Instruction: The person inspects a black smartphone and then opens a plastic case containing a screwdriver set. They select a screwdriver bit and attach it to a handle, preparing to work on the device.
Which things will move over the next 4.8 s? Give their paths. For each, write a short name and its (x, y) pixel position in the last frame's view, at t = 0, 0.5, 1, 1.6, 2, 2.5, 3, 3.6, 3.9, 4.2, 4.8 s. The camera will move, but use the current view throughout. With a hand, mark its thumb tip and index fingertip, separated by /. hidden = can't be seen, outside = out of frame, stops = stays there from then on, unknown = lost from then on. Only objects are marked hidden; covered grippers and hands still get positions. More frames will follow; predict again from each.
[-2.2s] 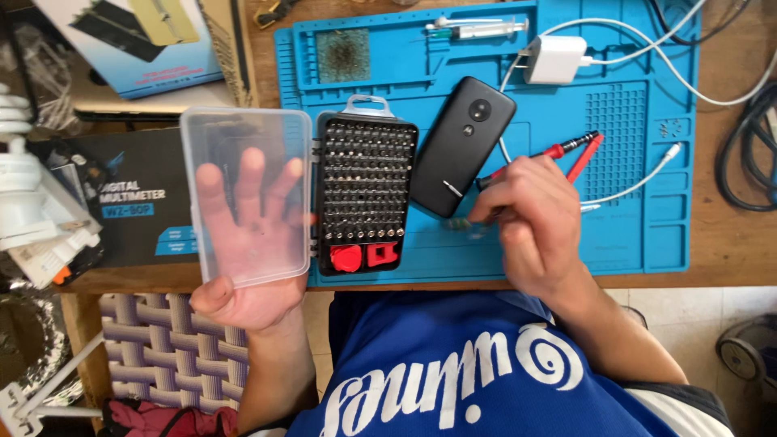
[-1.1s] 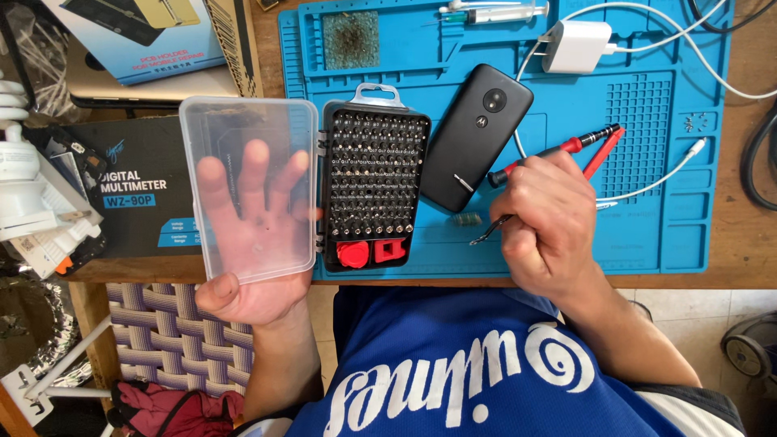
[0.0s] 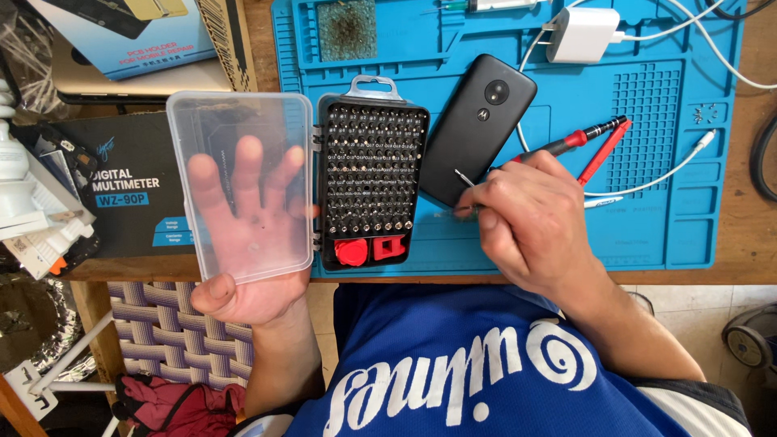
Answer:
black tweezers: (483, 211) (471, 215) (458, 220) (454, 227) (456, 220) (461, 224) (464, 223) (458, 210) (433, 219) (419, 221) (420, 221)
right hand: (497, 197)/(467, 213) (504, 207)/(447, 201) (480, 206)/(454, 218) (486, 208)/(447, 220) (470, 208)/(449, 211) (492, 204)/(455, 218) (470, 240)/(448, 219) (467, 202)/(452, 198) (439, 212)/(429, 206) (423, 221)/(415, 208) (424, 218)/(416, 206)

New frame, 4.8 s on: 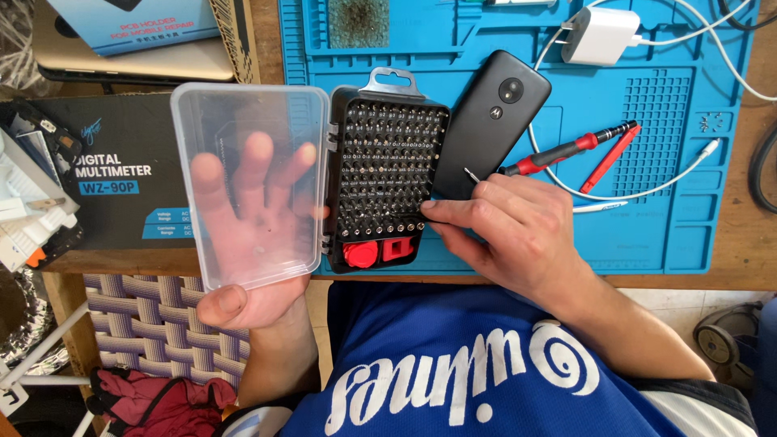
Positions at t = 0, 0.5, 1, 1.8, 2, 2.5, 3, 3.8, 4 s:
screwdriver bit case with clear lid: (385, 180) (387, 180) (387, 178) (381, 179) (376, 178) (357, 165) stops
black tweezers: (435, 221) (467, 221) (410, 223) (418, 224) (542, 188) (619, 202) (632, 216) (594, 222) (589, 219)
silver screwdriver bit: hidden hidden hidden hidden (493, 199) (569, 201) (563, 210) (553, 226) (550, 225)
left hand: (238, 292)/(207, 162) (244, 296)/(208, 164) (254, 307)/(217, 162) (244, 314)/(213, 161) (244, 312)/(201, 163) (366, 284)/(321, 170) (450, 322)/(359, 260) (471, 308)/(385, 246) (466, 342)/(372, 298)
right hand: (439, 218)/(430, 205) (452, 220)/(444, 212) (404, 215)/(412, 221) (423, 235)/(416, 222) (538, 198)/(539, 200) (594, 201)/(600, 203) (606, 217)/(607, 218) (570, 226)/(573, 224) (564, 225)/(567, 222)

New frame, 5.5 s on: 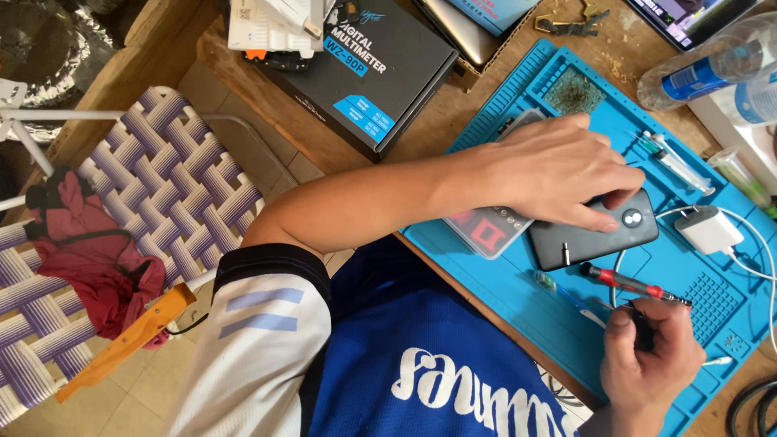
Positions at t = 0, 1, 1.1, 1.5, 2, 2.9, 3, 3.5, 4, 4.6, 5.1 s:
screwdriver bit case with clear lid: (500, 194) (500, 194) (500, 194) (500, 194) (500, 194) (500, 194) (500, 194) (500, 194) (500, 194) (508, 182) (482, 140)
black tweezers: (636, 320) (623, 318) (623, 317) (622, 317) (613, 312) stops
left hand: (616, 226)/(600, 199) (590, 218)/(616, 197) (587, 225)/(608, 202) (578, 215)/(603, 206) (587, 280)/(602, 210) (592, 269)/(573, 225) (592, 270)/(567, 225) (588, 258)/(576, 223) (601, 250)/(609, 223) (523, 235)/(594, 185) (497, 191)/(564, 139)
right hand: (625, 310)/(634, 315) (602, 305)/(612, 312) (601, 307)/(611, 312) (599, 307)/(612, 311) (599, 309)/(606, 308) (602, 317)/(607, 315) stops

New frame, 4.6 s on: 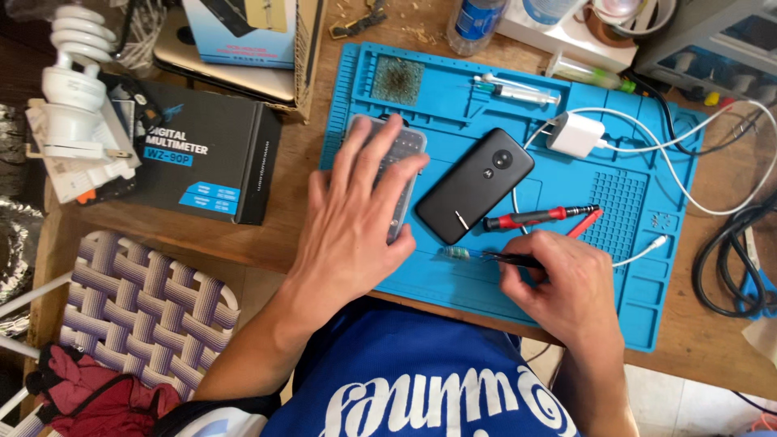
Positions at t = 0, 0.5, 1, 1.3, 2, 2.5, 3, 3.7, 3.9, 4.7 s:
screwdriver bit case with clear lid: (373, 186) (317, 167) (314, 178) stops
black tweezers: (517, 260) (516, 257) (515, 258) (540, 257) (611, 304) (605, 316) (584, 311) (515, 225) (532, 217) (523, 215)
silver screwdriver bit: hidden hidden hidden hidden (570, 296) (565, 309) (542, 302) (485, 227) (497, 221) (467, 228)
left hand: (395, 230)/(421, 162) (337, 211)/(357, 144) (340, 211)/(332, 136) (475, 255)/(486, 221) (494, 340)/(524, 338) (488, 337)/(506, 350) (471, 347)/(494, 354) (496, 239)/(476, 231) (505, 228)/(498, 221) (478, 227)/(469, 221)
right hand: (513, 264)/(512, 262) (509, 263)/(509, 261) (510, 263)/(510, 261) (528, 260)/(529, 257) (591, 300)/(597, 305) (587, 315)/(592, 319) (565, 309)/(571, 310) (488, 234)/(494, 229) (502, 219)/(505, 218) (517, 211)/(493, 207)

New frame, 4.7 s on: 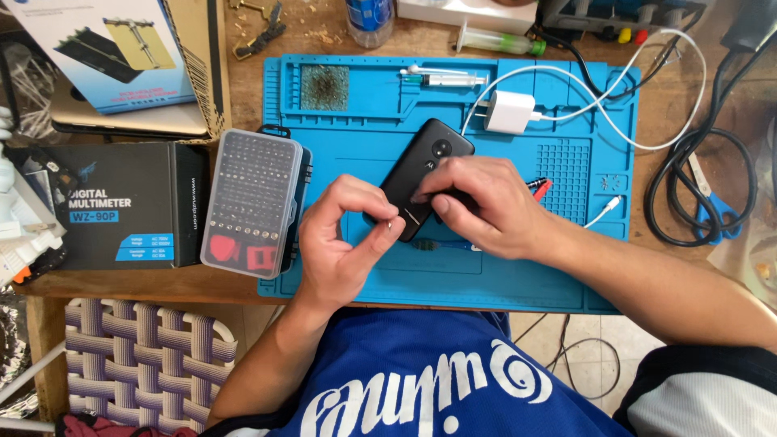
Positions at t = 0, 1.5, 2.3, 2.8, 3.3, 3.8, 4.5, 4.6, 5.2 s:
black tweezers: (444, 197) (433, 210) (432, 214) (430, 214) (430, 213) (431, 213) (414, 180) (409, 168) (452, 189)
silver screwdriver bit: (391, 222) (405, 216) (406, 221) (407, 221) (406, 221) (408, 221) (379, 186) (371, 168) (375, 149)
left hand: (402, 219)/(392, 215) (402, 213)/(414, 197) (399, 218)/(414, 202) (399, 220)/(414, 204) (398, 221)/(412, 202) (398, 220)/(412, 204) (438, 342)/(445, 313) (448, 346)/(447, 317) (376, 204)/(385, 205)
right hand: (436, 194)/(416, 194) (432, 204)/(430, 199) (439, 209)/(435, 203) (437, 208)/(435, 201) (439, 210)/(434, 202) (438, 209)/(433, 206) (411, 185)/(408, 172) (414, 180)/(407, 156) (445, 206)/(447, 186)

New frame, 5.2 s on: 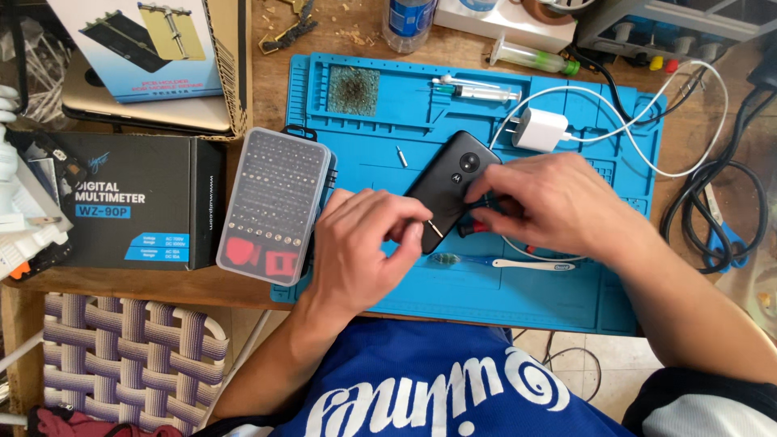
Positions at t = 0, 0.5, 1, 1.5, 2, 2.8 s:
black tweezers: (483, 204) (484, 208) (480, 211) (447, 179) (538, 159) hidden
slim silver screwdriver bit: (435, 228) (437, 222) (439, 217) (406, 177) (394, 171) (394, 171)
blue and white toothbrush: (503, 262) (503, 262) (503, 262) (503, 262) (503, 262) (520, 246)
red and black screwdriver handle: (510, 220) (510, 220) (510, 220) (510, 220) (510, 220) (551, 207)
left hand: (415, 218)/(425, 219) (425, 219)/(423, 223) (422, 220)/(422, 225) (468, 320)/(463, 308) (432, 226)/(436, 211) (438, 238)/(439, 169)
right hand: (474, 221)/(478, 201) (485, 223)/(486, 205) (478, 217)/(483, 206) (456, 183)/(463, 171) (524, 174)/(530, 157) (542, 207)/(561, 189)

